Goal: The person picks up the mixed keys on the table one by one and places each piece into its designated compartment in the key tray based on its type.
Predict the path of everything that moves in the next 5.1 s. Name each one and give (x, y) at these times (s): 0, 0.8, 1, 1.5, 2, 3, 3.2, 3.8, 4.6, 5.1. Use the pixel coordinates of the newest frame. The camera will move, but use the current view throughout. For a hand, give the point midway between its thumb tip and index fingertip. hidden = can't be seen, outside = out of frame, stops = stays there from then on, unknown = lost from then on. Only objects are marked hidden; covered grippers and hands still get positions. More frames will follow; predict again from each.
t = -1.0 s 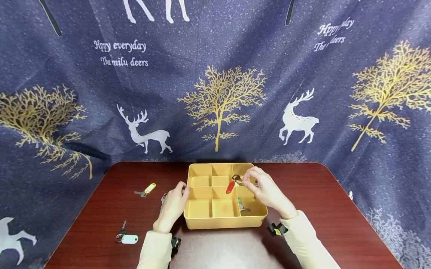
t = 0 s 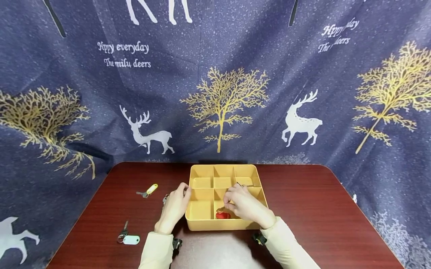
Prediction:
right hand: (226, 209) (223, 212) (222, 213) (220, 206) (228, 195) (256, 174) (258, 176) (259, 181) stops

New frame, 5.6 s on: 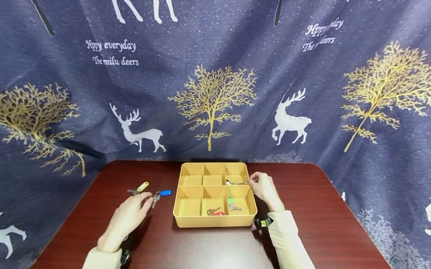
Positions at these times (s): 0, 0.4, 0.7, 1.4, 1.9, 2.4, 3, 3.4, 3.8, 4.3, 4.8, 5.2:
key with pale blue tag: (116, 234) (116, 234) (116, 234) (117, 233) (116, 234) (123, 234) (124, 236) (131, 238) (135, 233) (146, 217) (160, 201) (171, 203)
left hand: (152, 198) (123, 212) (115, 221) (112, 232) (107, 229) (109, 240) (112, 245) (116, 241) (126, 228) (138, 214) (153, 201) (164, 196)

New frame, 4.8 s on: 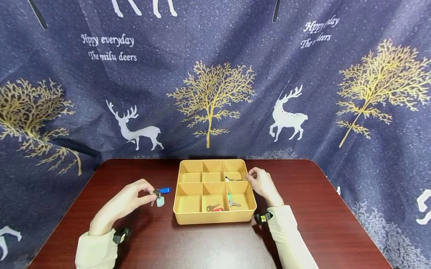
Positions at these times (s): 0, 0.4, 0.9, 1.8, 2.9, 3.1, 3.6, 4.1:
key with pale blue tag: (160, 199) (171, 201) (178, 193) (190, 199) (194, 207) (191, 208) stops
left hand: (153, 199) (164, 193) (175, 188) (187, 194) (191, 204) (191, 204) (189, 207) (192, 202)

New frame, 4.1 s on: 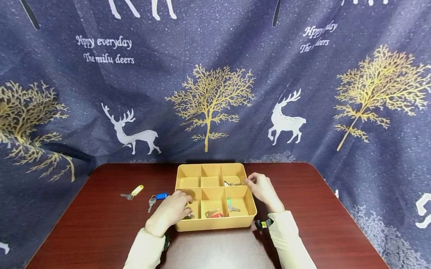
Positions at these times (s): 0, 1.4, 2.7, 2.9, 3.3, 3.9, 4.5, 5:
key with dark blue tag: (157, 199) (157, 199) (158, 200) (159, 199) (157, 201) (158, 200) (166, 192) (174, 189)
left hand: (190, 208) (148, 194) (152, 204) (152, 205) (150, 206) (151, 199) (161, 188) (168, 185)

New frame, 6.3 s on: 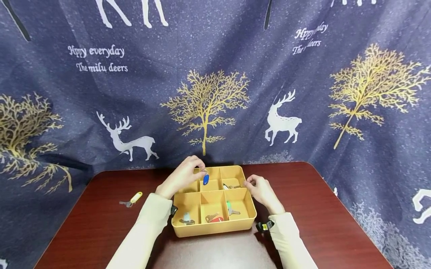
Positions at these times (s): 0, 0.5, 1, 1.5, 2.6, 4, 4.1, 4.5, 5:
key with dark blue tag: (206, 178) (213, 180) (215, 185) stops
left hand: (204, 174) (211, 178) (213, 183) (211, 186) (213, 186) (173, 176) (165, 176) (140, 180) (131, 186)

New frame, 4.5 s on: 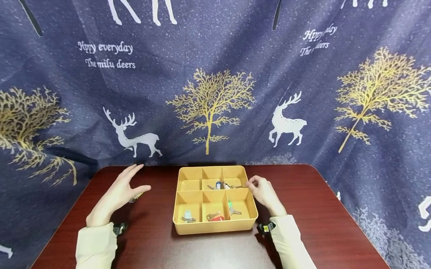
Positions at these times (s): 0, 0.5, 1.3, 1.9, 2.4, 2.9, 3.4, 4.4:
key with yellow tag: (135, 198) (135, 198) (135, 198) (136, 197) (137, 199) (138, 197) (139, 201) (150, 197)
left hand: (144, 177) (135, 182) (128, 197) (129, 203) (128, 208) (134, 205) (131, 209) (148, 196)

